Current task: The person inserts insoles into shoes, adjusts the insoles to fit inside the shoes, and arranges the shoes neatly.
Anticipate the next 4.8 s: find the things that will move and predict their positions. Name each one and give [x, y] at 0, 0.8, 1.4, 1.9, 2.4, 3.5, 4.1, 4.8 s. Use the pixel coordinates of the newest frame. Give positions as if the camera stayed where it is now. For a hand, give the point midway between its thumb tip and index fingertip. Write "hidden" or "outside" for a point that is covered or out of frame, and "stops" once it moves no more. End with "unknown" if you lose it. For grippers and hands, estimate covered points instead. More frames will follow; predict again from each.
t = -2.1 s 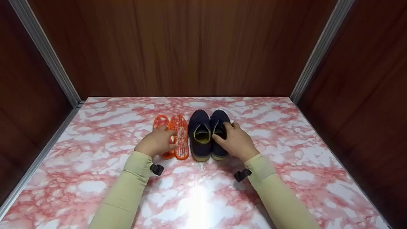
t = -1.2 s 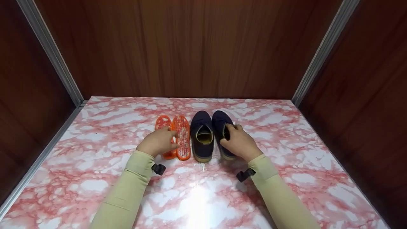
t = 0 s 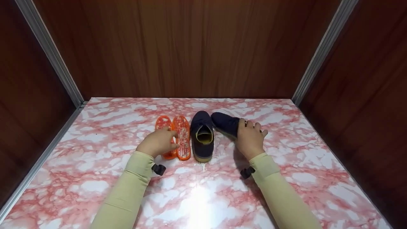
navy blue lace-up shoe: [235, 127] [237, 128] [238, 128] [239, 128] [241, 129] [243, 129] [239, 126] [235, 127]
right hand: [243, 126] [244, 124] [241, 122] [245, 124] [246, 125] [251, 128] [247, 123] [243, 125]

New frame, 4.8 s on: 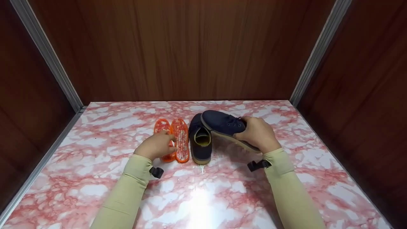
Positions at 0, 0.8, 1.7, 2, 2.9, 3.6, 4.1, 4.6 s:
navy blue lace-up shoe: [233, 128] [224, 131] [206, 143] [203, 148] [202, 162] [201, 166] stops
right hand: [240, 126] [233, 129] [218, 141] [215, 146] [214, 159] [214, 162] [213, 164] [212, 165]

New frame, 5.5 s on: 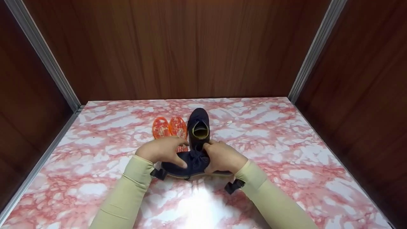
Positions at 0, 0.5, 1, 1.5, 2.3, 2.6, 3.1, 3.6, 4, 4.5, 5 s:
orange patterned insole: [178, 132] [178, 132] [178, 132] [178, 132] [178, 132] [178, 132] [178, 132] [178, 132] [165, 132] stops
left hand: [191, 154] [194, 161] [191, 162] [193, 162] [193, 161] [193, 161] [194, 161] [191, 160] [192, 160] [186, 162] [190, 161]
right hand: [209, 160] [210, 161] [217, 162] [217, 160] [217, 160] [218, 161] [208, 155] [185, 130] [179, 135] [180, 135] unknown

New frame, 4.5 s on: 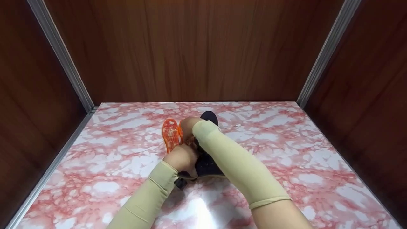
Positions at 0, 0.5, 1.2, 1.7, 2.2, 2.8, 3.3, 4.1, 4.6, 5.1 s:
orange patterned insole: [181, 132] [182, 132] [184, 132] [184, 130] [183, 130] [194, 134] [191, 131] [194, 120] [206, 118] [215, 112]
left hand: [196, 164] [199, 162] [202, 162] stops

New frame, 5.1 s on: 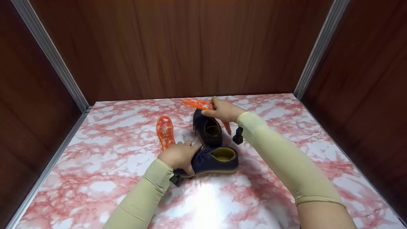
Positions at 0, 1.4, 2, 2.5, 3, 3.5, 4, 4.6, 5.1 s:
orange patterned insole: [210, 107] [228, 103] [226, 103] [237, 110] [241, 121] [243, 129] [247, 136] [250, 139] [252, 142]
left hand: [201, 159] [200, 160] [199, 160] [200, 160] [199, 160] [200, 160] [204, 157] [213, 151] [222, 156]
right hand: [210, 109] [225, 95] [226, 104] [234, 110] [235, 120] [239, 129] [241, 137] [244, 140] [244, 144]

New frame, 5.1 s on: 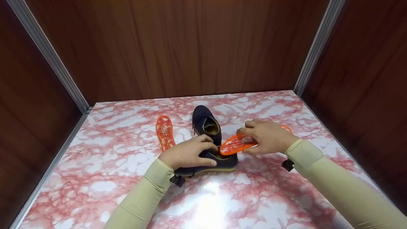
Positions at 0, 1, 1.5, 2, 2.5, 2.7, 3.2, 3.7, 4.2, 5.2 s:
orange patterned insole: [251, 140] [251, 141] [245, 142] [240, 144] [229, 142] [229, 141] [233, 140] [231, 141] stops
left hand: [220, 155] [217, 159] [214, 159] [213, 157] stops
right hand: [243, 142] [243, 142] [239, 144] [232, 146] [224, 145] [223, 145] [230, 143] [231, 144] [230, 144] [234, 143]

